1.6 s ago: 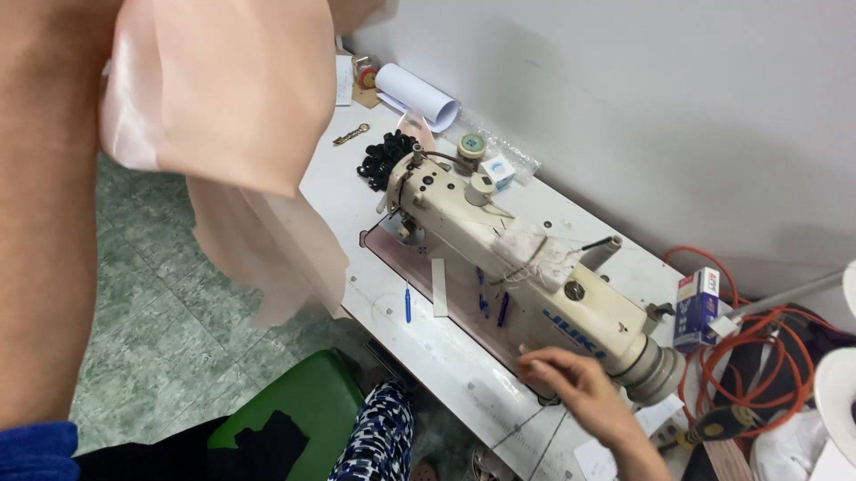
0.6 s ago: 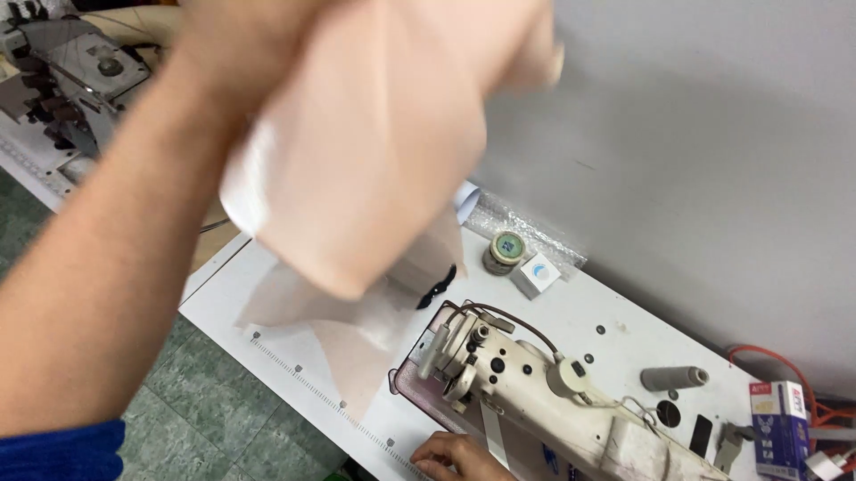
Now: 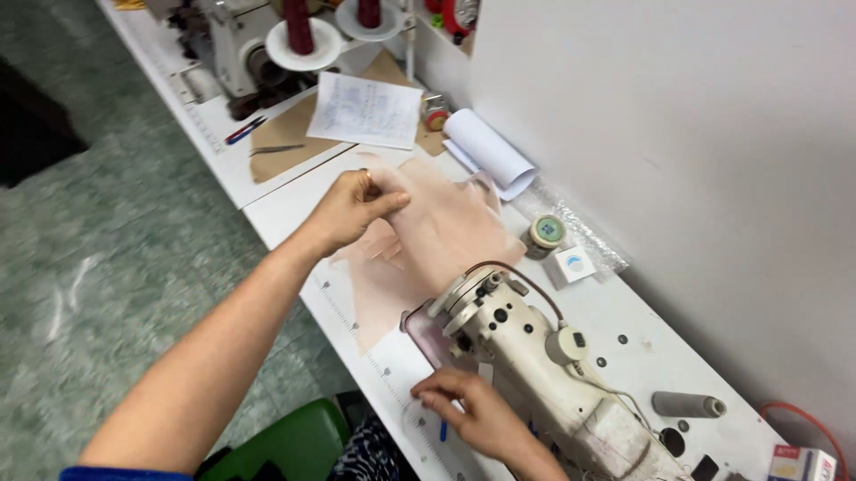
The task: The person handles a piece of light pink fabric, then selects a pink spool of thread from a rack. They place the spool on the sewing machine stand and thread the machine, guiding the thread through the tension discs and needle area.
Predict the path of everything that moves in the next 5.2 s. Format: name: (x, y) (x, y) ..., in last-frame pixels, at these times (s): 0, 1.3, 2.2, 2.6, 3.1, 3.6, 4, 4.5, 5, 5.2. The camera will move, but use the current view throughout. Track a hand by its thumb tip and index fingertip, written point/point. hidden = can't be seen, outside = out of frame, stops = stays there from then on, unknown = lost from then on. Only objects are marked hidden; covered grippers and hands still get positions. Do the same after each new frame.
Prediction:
light pink satin fabric: (421, 240) (342, 156) (341, 185) (360, 218) (360, 210) (359, 211) (357, 207) (371, 262) stops
left hand: (405, 200)/(407, 200) (357, 98)/(367, 109) (422, 121)/(418, 125) (439, 152)/(420, 145) (431, 145)/(419, 144) (431, 135)/(417, 135) (410, 120)/(410, 122) (410, 173)/(408, 172) (422, 175)/(414, 173) (411, 176)/(402, 182)
right hand: (421, 395)/(411, 397) (375, 210)/(379, 223) (369, 270)/(369, 276) (387, 304)/(384, 314) (379, 299)/(410, 287) (374, 308)/(378, 309) (367, 337)/(366, 350) (436, 343)/(447, 354) (444, 349)/(457, 356) (444, 349)/(452, 354)

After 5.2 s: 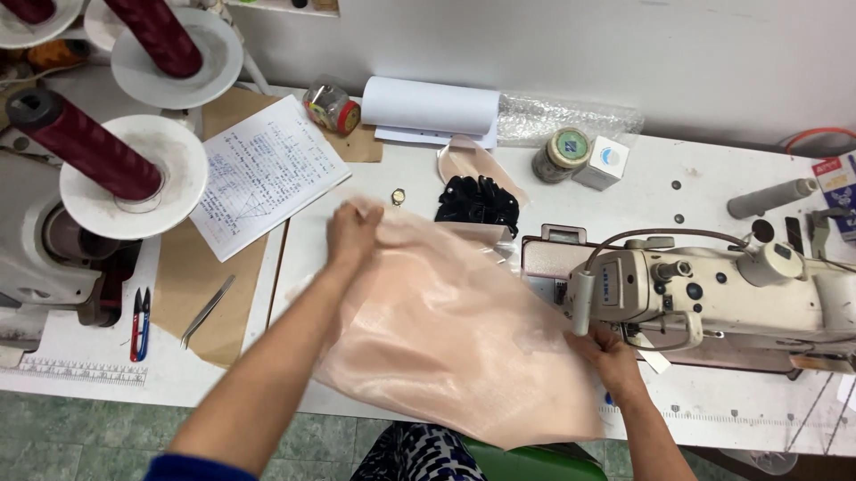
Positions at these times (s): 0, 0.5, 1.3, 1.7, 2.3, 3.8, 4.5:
light pink satin fabric: (448, 337) (445, 345) (363, 329) (404, 329) (422, 313) (118, 340) hidden
left hand: (381, 210)/(378, 225) (378, 277)/(388, 292) (325, 204)/(323, 202) (361, 183)/(350, 190) (372, 177)/(357, 187) outside outside
right hand: (568, 337)/(572, 332) (569, 339)/(571, 333) (497, 403)/(517, 411) (546, 333)/(560, 347) (558, 346)/(569, 336) (53, 258)/(65, 260) outside

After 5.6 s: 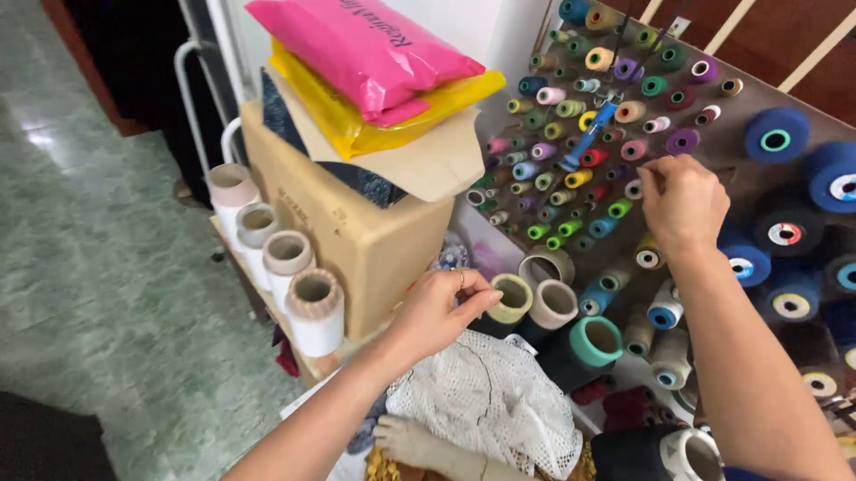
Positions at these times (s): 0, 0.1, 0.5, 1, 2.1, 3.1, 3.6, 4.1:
pink thread spool: (550, 96) (550, 96) (544, 93) hidden (611, 183) (611, 186) (597, 194) (623, 244)
left hand: (498, 292)/(491, 307) (499, 272)/(491, 286) (490, 208)/(491, 216) (487, 172)/(488, 180) (553, 103)/(547, 103) (561, 104)/(547, 105) (551, 105)/(542, 98) (539, 174)/(532, 170)
right hand: (645, 172)/(650, 172) (644, 166)/(649, 165) (553, 119)/(552, 103) (545, 100)/(547, 110) (623, 201)/(637, 191) (623, 203)/(636, 193) (609, 210)/(623, 198) (642, 257)/(651, 244)

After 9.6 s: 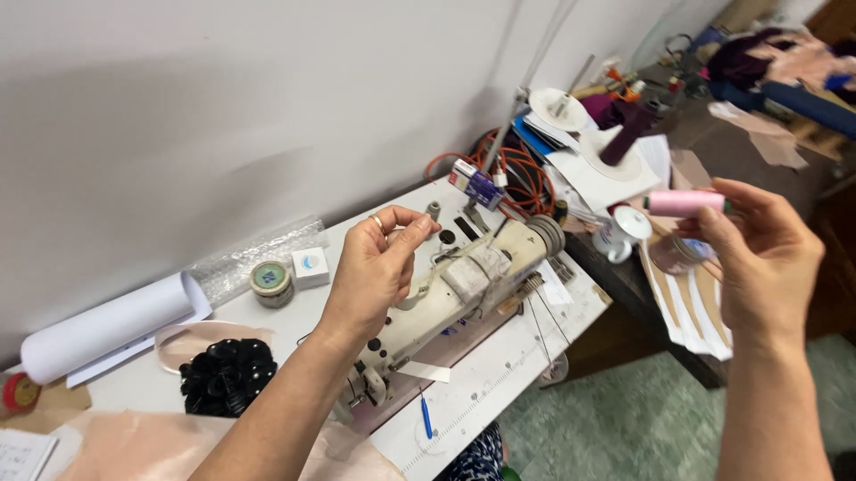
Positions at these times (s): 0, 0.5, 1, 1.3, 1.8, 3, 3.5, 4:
pink thread spool: (685, 203) (692, 138) (661, 96) (658, 91) (619, 78) (592, 46) (621, 43) (634, 40)
left hand: (429, 218)/(433, 232) (546, 135)/(547, 139) (667, 108)/(654, 89) (665, 109)/(652, 91) (620, 96)/(606, 81) (599, 63)/(583, 51) (621, 58)/(611, 50) (636, 55)/(603, 46)
right hand: (702, 207)/(720, 185) (710, 138)/(720, 117) (661, 102)/(664, 80) (667, 96)/(667, 72) outside outside outside (636, 39)/(626, 21)

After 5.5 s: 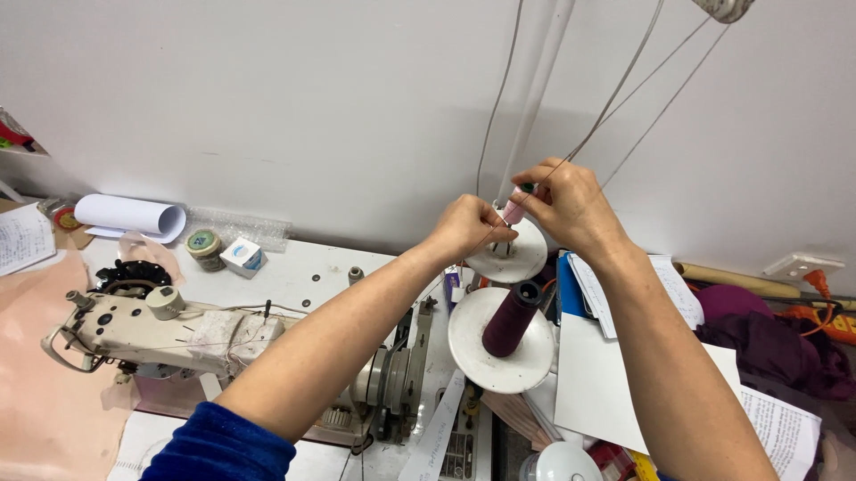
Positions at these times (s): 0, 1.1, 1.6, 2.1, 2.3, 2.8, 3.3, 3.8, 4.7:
pink thread spool: (516, 204) (542, 216) stops
left hand: (515, 239)/(502, 233) (609, 51)/(575, 76) outside/(571, 34) outside/(560, 31) outside/(560, 29) outside/(552, 28) outside outside outside
right hand: (514, 195)/(514, 182) (603, 63)/(609, 57) outside outside outside outside outside outside outside

